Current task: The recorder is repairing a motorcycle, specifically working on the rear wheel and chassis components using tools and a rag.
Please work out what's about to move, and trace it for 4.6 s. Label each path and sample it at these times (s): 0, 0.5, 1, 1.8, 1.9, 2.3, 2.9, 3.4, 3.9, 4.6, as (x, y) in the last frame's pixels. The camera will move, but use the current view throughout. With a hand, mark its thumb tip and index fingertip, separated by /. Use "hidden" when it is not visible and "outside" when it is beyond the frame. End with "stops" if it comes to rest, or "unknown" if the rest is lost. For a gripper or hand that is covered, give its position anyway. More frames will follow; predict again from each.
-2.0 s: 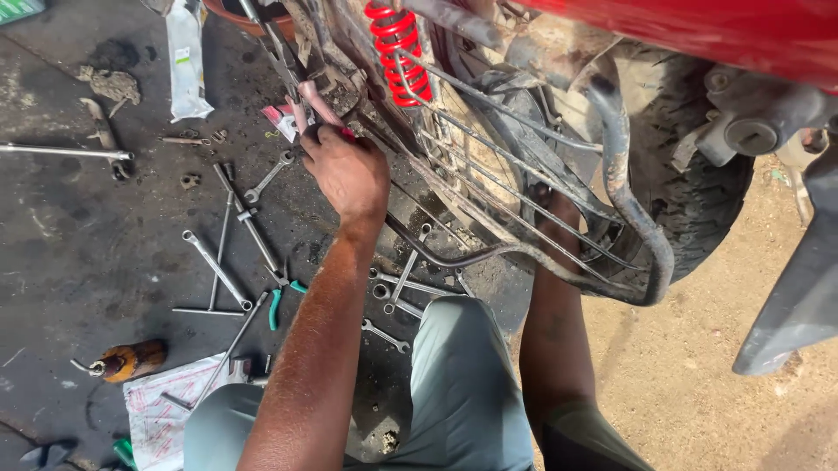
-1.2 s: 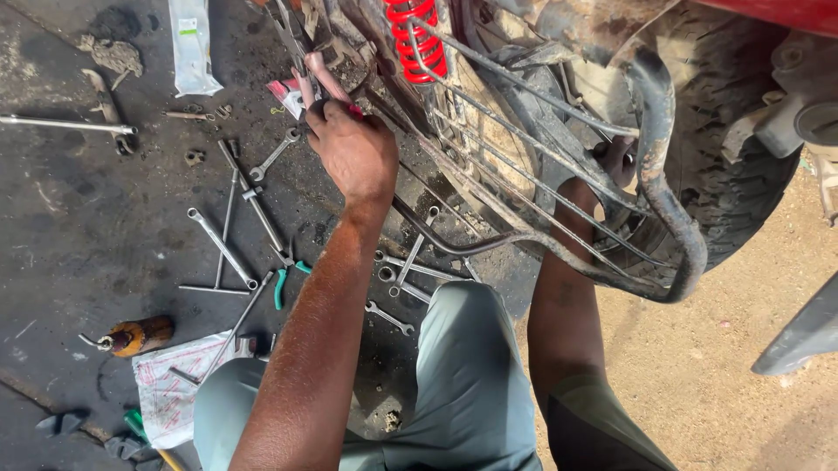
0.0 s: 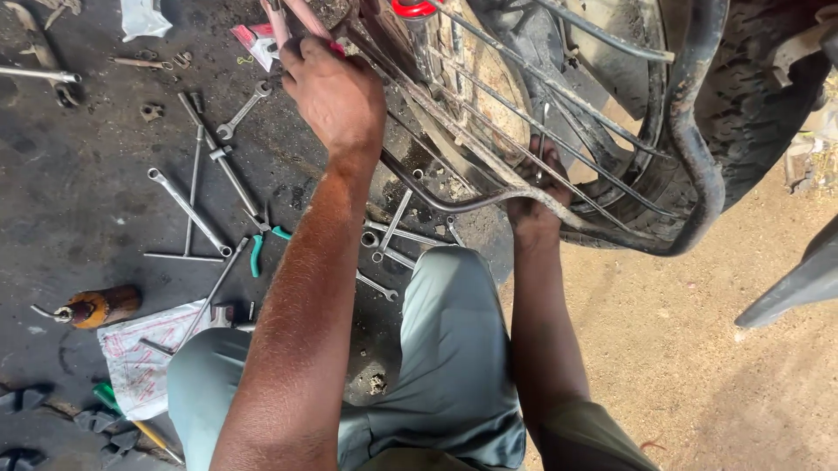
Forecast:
right hand: (555, 154)/(551, 145) (559, 154)/(547, 134) (561, 109)/(562, 98) (569, 101)/(572, 90) (568, 106)/(570, 95) (568, 91)/(575, 80) (566, 94)/(574, 82) (570, 85)/(579, 68) (570, 87)/(580, 73) (567, 89)/(576, 77)

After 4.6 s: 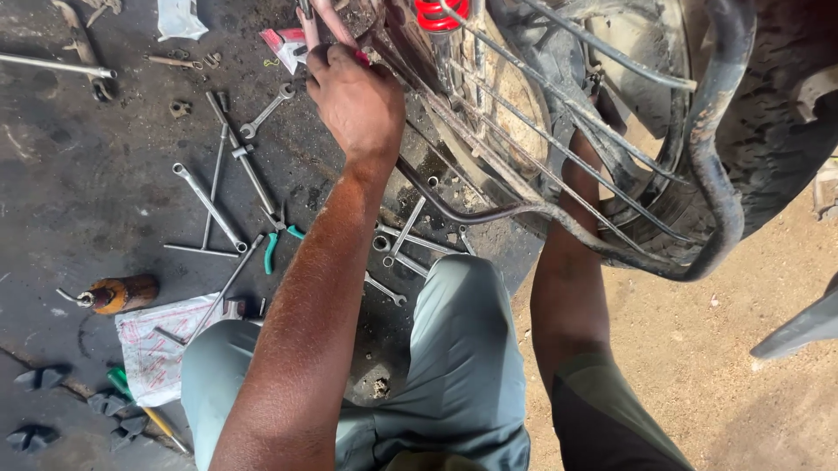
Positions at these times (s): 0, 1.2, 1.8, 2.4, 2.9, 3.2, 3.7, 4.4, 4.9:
pink-handled pliers: (317, 14) (318, 17) (319, 22) (321, 30) (322, 30) (318, 26) (327, 34) (320, 28) (318, 23)
right hand: (590, 100)/(599, 89) (598, 106)/(594, 97) (589, 101)/(593, 91) (585, 110)/(588, 101) (583, 117)/(587, 109) (583, 116)/(595, 104) (587, 121)/(594, 115) (583, 122)/(593, 106) (593, 99)/(592, 93)

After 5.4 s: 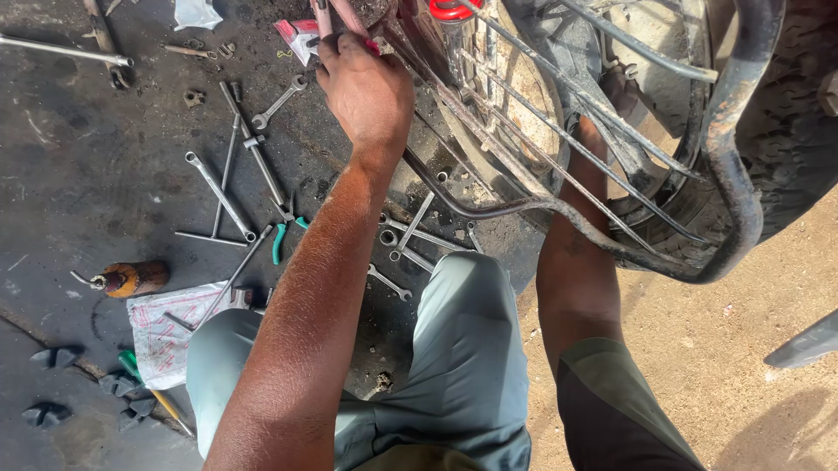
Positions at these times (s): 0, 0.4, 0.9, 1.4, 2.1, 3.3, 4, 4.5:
small open-end wrench: (621, 81) hidden hidden hidden hidden hidden hidden (436, 247)
right hand: (601, 75)/(608, 68) (628, 72)/(628, 69) (614, 92)/(612, 87) (597, 117)/(589, 110) (596, 128)/(580, 123) (590, 116)/(592, 115) (591, 130)/(581, 134) (461, 262)/(463, 251)

